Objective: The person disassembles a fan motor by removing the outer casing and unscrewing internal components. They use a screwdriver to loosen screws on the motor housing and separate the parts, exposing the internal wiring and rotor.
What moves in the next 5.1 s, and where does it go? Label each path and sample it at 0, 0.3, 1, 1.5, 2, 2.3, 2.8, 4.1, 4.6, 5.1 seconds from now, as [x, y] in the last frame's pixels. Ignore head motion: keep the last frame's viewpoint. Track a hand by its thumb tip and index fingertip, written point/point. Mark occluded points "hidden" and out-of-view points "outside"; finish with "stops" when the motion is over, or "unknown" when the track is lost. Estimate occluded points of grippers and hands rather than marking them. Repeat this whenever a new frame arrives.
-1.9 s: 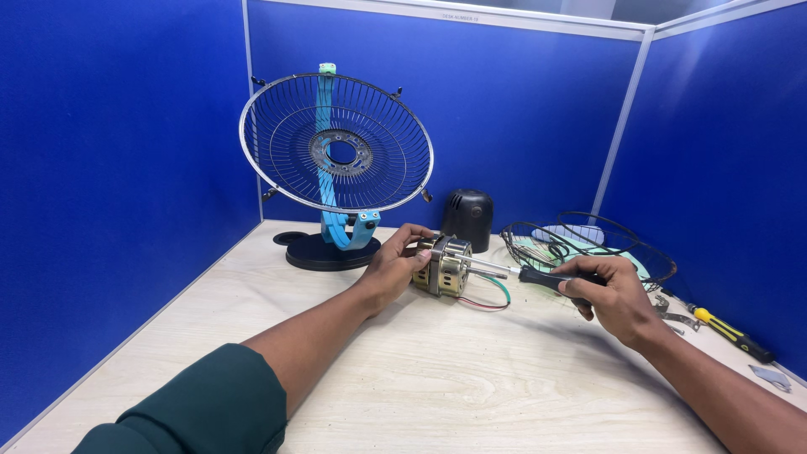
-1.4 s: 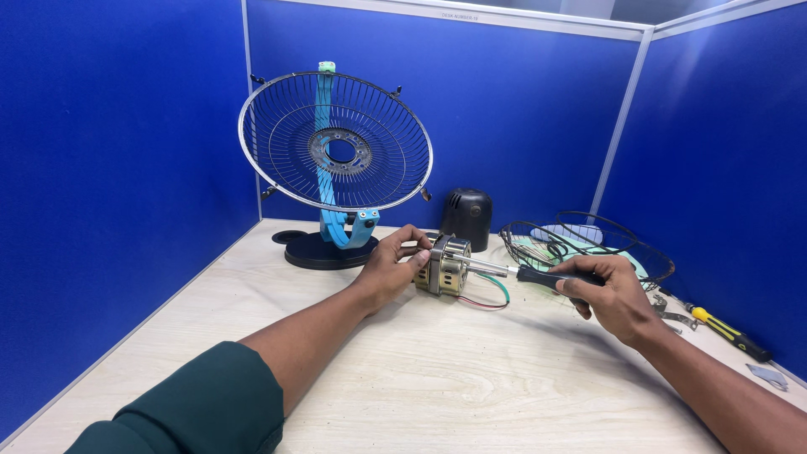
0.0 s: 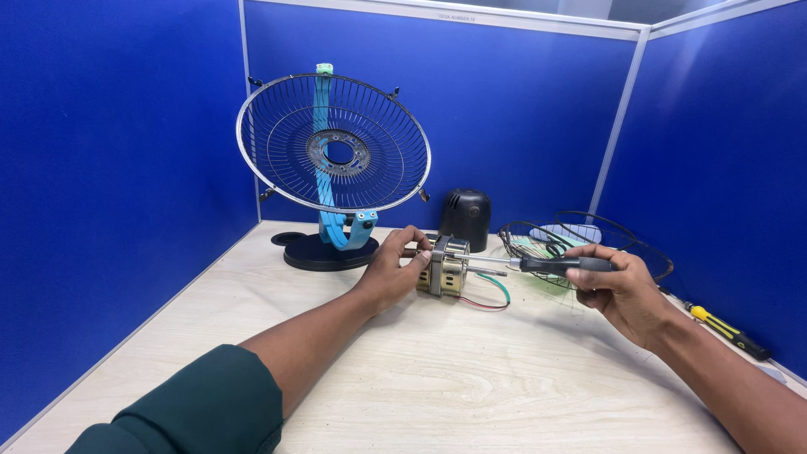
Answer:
left hand: [428, 254]/[425, 252] [427, 253]/[426, 253] [426, 254]/[435, 234] [429, 252]/[435, 236] [428, 252]/[434, 238] [429, 252]/[435, 237] [427, 253]/[435, 238] [423, 251]/[423, 252] stops
right hand: [571, 279]/[567, 260] [569, 261]/[558, 261] [572, 277]/[563, 257] [573, 257]/[561, 264] [564, 280]/[562, 260] [568, 272]/[560, 259] [568, 264]/[557, 257] [575, 258]/[559, 264] [567, 270]/[560, 261] [561, 279]/[562, 266]

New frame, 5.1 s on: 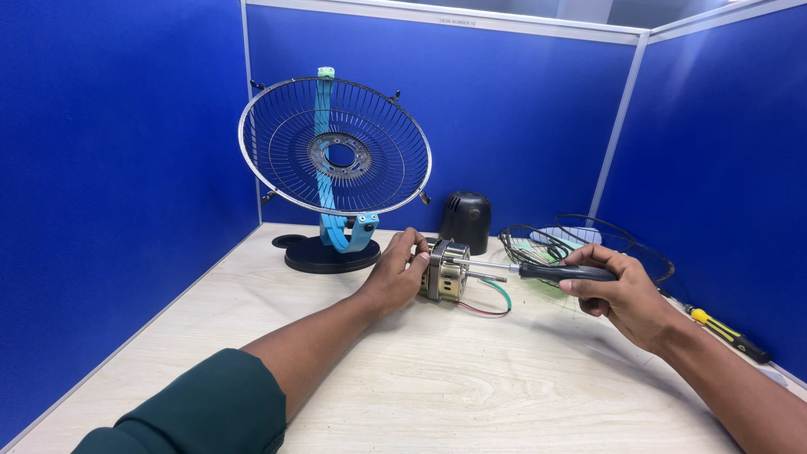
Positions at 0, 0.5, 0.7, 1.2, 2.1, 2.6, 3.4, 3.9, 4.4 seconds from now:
black-handled screwdriver: [531, 271] [546, 257] [541, 258] [533, 270] stops
right hand: [564, 284]/[565, 271] [571, 267]/[580, 258] [566, 266]/[574, 258] [567, 277]/[571, 268] [567, 275]/[571, 268] [564, 286]/[564, 264] [563, 275]/[565, 259] [577, 265]/[567, 261] [581, 251]/[568, 250]

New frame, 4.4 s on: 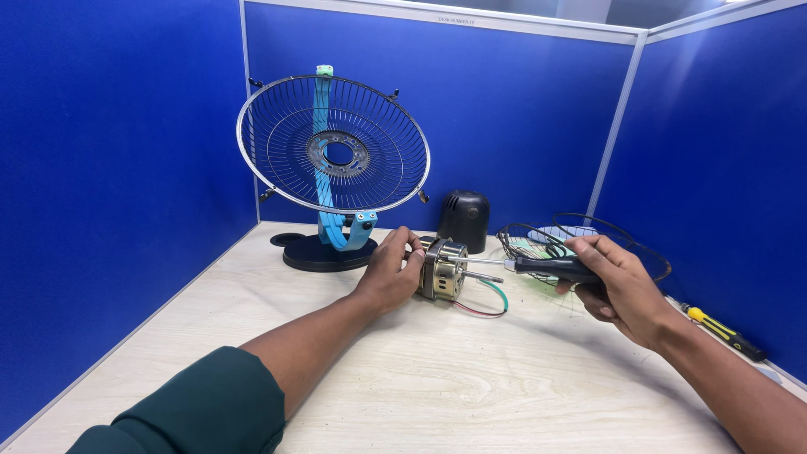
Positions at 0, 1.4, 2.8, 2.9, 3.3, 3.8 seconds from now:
black-handled screwdriver: [527, 265] [527, 270] [522, 279] [519, 282] [512, 292] hidden
right hand: [578, 249]/[565, 248] [566, 275]/[561, 260] [533, 289]/[547, 275] [530, 296]/[543, 279] [522, 295]/[531, 281] [458, 273]/[466, 264]

